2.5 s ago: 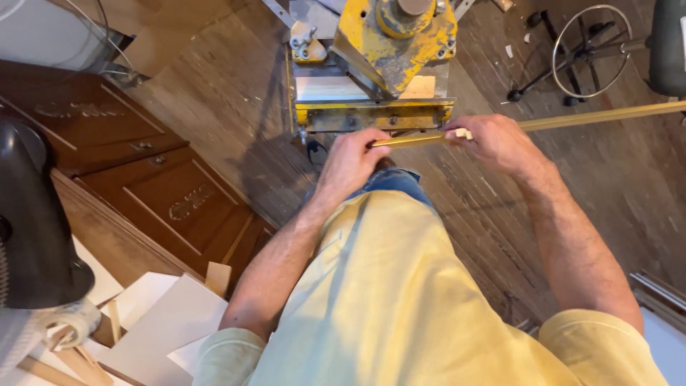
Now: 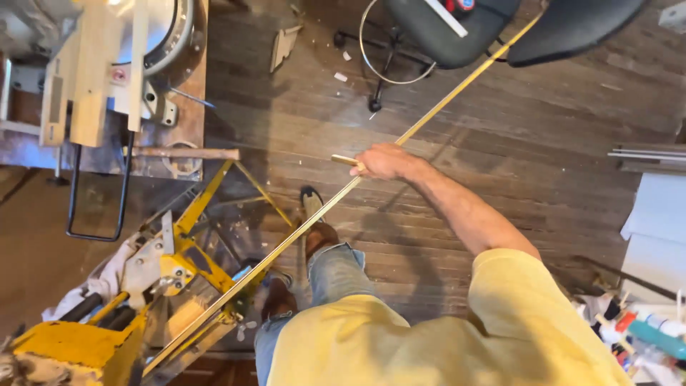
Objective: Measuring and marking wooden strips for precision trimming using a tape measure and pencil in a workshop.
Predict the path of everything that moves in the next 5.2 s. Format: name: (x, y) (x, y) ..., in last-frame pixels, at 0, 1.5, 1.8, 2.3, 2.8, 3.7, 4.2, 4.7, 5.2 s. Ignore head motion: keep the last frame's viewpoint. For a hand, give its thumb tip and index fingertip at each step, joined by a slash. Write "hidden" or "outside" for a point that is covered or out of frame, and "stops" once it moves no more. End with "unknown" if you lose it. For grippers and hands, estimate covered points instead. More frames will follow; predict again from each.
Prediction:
long gold wooden moulding strip: (359, 180) (314, 231) (310, 247) (320, 255) (321, 287) (326, 276) (322, 250) (303, 245) (248, 317)
small wooden moulding pieces: (348, 162) (315, 202) (323, 209) (327, 225) (336, 245) (335, 237) (318, 213) (317, 188) (287, 227)
right hand: (350, 175)/(364, 173) (322, 215)/(337, 211) (321, 221)/(353, 219) (329, 239)/(354, 234) (350, 266)/(361, 261) (343, 251)/(362, 247) (339, 232)/(342, 220) (336, 209)/(341, 200) (284, 242)/(308, 230)

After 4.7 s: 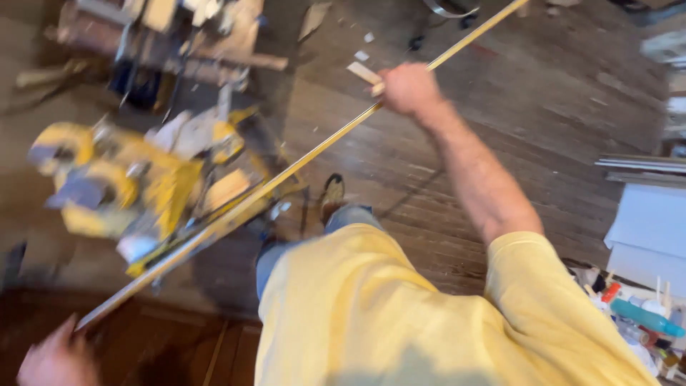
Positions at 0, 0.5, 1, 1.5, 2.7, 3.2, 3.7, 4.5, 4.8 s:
long gold wooden moulding strip: (348, 127) (298, 171) (273, 169) (277, 168) (225, 193) (220, 198) (225, 193) (260, 176) (259, 179)
small wooden moulding pieces: (367, 76) (336, 107) (313, 136) (327, 132) hidden hidden hidden (247, 194) (247, 190)
left hand: (81, 333)/(68, 314) (95, 317)/(97, 311) (93, 280)/(103, 287) (109, 277)/(111, 252) (141, 269)/(116, 254) (115, 268)/(117, 260) (127, 272)/(113, 250) (160, 246)/(136, 248) (157, 248)/(131, 256)
right hand: (381, 97)/(385, 92) (332, 121)/(353, 116) (325, 139)/(334, 139) (341, 131)/(348, 132) (154, 250)/(160, 243) (151, 245)/(156, 241) (161, 247)/(158, 240) (237, 196)/(236, 190) (240, 192)/(238, 189)

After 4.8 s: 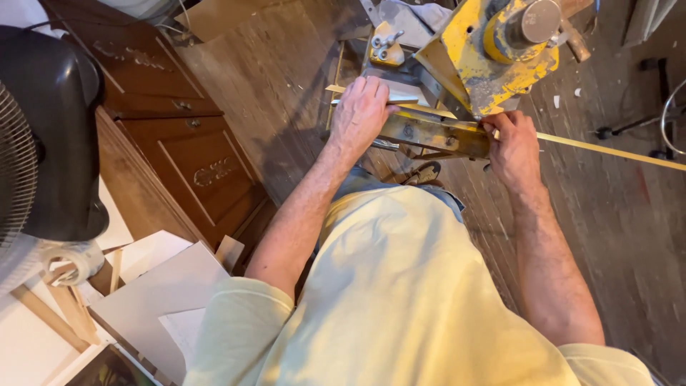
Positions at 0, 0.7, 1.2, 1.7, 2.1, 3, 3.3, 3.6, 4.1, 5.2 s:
long gold wooden moulding strip: (547, 137) (534, 137) (529, 136) (508, 130) (510, 130) (517, 132) (519, 132) (523, 132) (542, 137) (557, 130)
small wooden moulding pieces: (493, 132) (525, 149) (547, 161) (554, 163) (555, 163) (557, 164) (556, 163) (558, 164) (553, 163) (605, 167)
left hand: (395, 111)/(381, 99) (388, 108)/(382, 104) (383, 104)/(394, 90) (392, 110)/(398, 98) (388, 107)/(397, 99) (389, 103)/(391, 103) (385, 100)/(391, 101) (386, 102)/(395, 102) (391, 101)/(396, 103) (411, 106)/(410, 104)
right hand: (485, 128)/(486, 125) (551, 136)/(542, 144) (560, 138)/(562, 139) (573, 136)/(571, 140) (573, 136)/(572, 137) (574, 136)/(575, 137) (574, 137)/(574, 137) (573, 138)/(574, 137) (570, 138)/(568, 137) (604, 150)/(590, 154)

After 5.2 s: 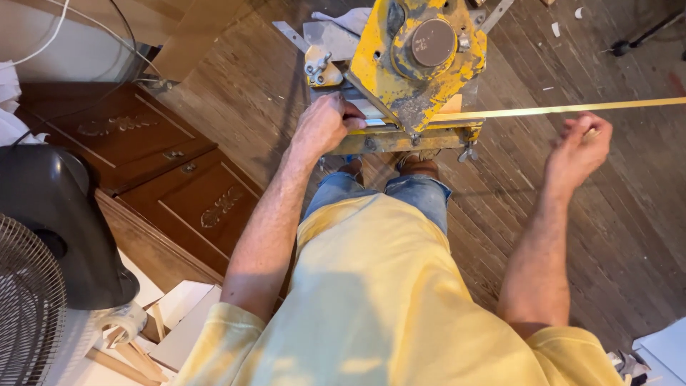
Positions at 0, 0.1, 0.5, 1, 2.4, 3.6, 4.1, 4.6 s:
small wooden moulding pieces: (588, 132) (559, 126) (456, 106) stops
right hand: (582, 115)/(571, 119) (544, 116)/(539, 109) (453, 95)/(457, 110) (458, 96)/(462, 116) (464, 90)/(468, 115) stops

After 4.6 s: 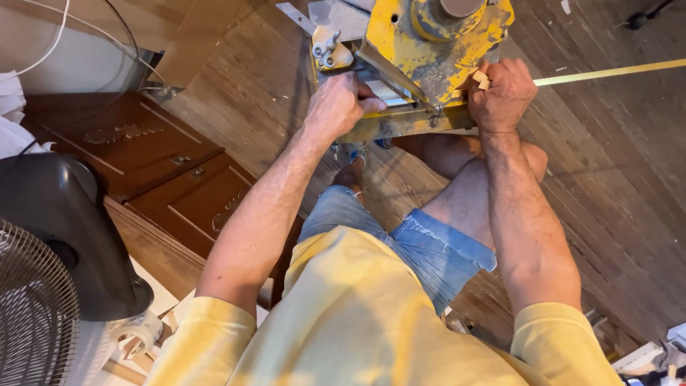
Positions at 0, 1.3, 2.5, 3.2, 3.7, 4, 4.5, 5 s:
long gold wooden moulding strip: (549, 80) (546, 93) (542, 91) (595, 92) (574, 102) (587, 95) stops
small wooden moulding pieces: (481, 79) (477, 84) (481, 83) (530, 101) (501, 127) (509, 128) (534, 151) (515, 154)
short mitred moulding strip: hidden hidden (369, 98) (331, 80) (331, 77) (334, 78) (330, 77) (328, 79)
left hand: (386, 104)/(377, 103) (380, 108)/(378, 104) (359, 107)/(359, 97) (322, 90)/(323, 82) (319, 89)/(321, 79) (322, 87)/(324, 77) (320, 87)/(320, 78) (318, 89)/(318, 80)
right hand: (483, 57)/(491, 90) (479, 68)/(482, 88) (483, 71)/(486, 93) (525, 76)/(526, 108) (507, 102)/(500, 124) (517, 104)/(501, 122) (535, 132)/(521, 137) (493, 137)/(510, 129)

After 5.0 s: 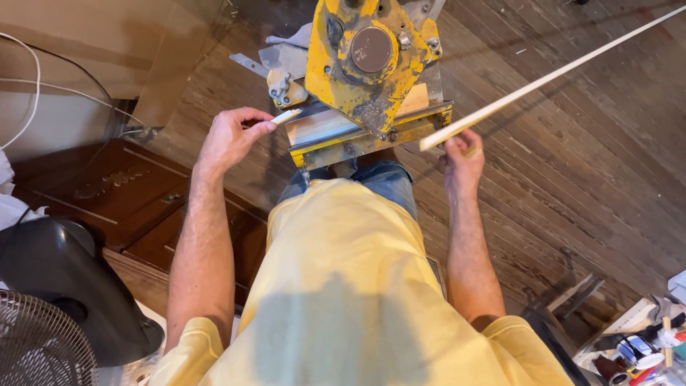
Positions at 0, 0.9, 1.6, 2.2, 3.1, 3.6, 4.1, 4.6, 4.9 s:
small wooden moulding pieces: (468, 152) (483, 163) (293, 139) (300, 128) (301, 129) (304, 125) (304, 124) (300, 128) (298, 128)
left hand: (274, 128)/(273, 119) (274, 126)/(273, 118) (295, 123)/(293, 116) (256, 143)/(244, 131) (267, 130)/(259, 121) (268, 130)/(260, 122) (270, 128)/(262, 120) stops
right hand: (447, 140)/(461, 130) (450, 156)/(474, 132) (308, 135)/(292, 112) (305, 126)/(308, 121) (306, 129)/(308, 124) (312, 128)/(311, 122) (314, 130)/(311, 123) (308, 126)/(308, 125) (307, 127)/(307, 125)

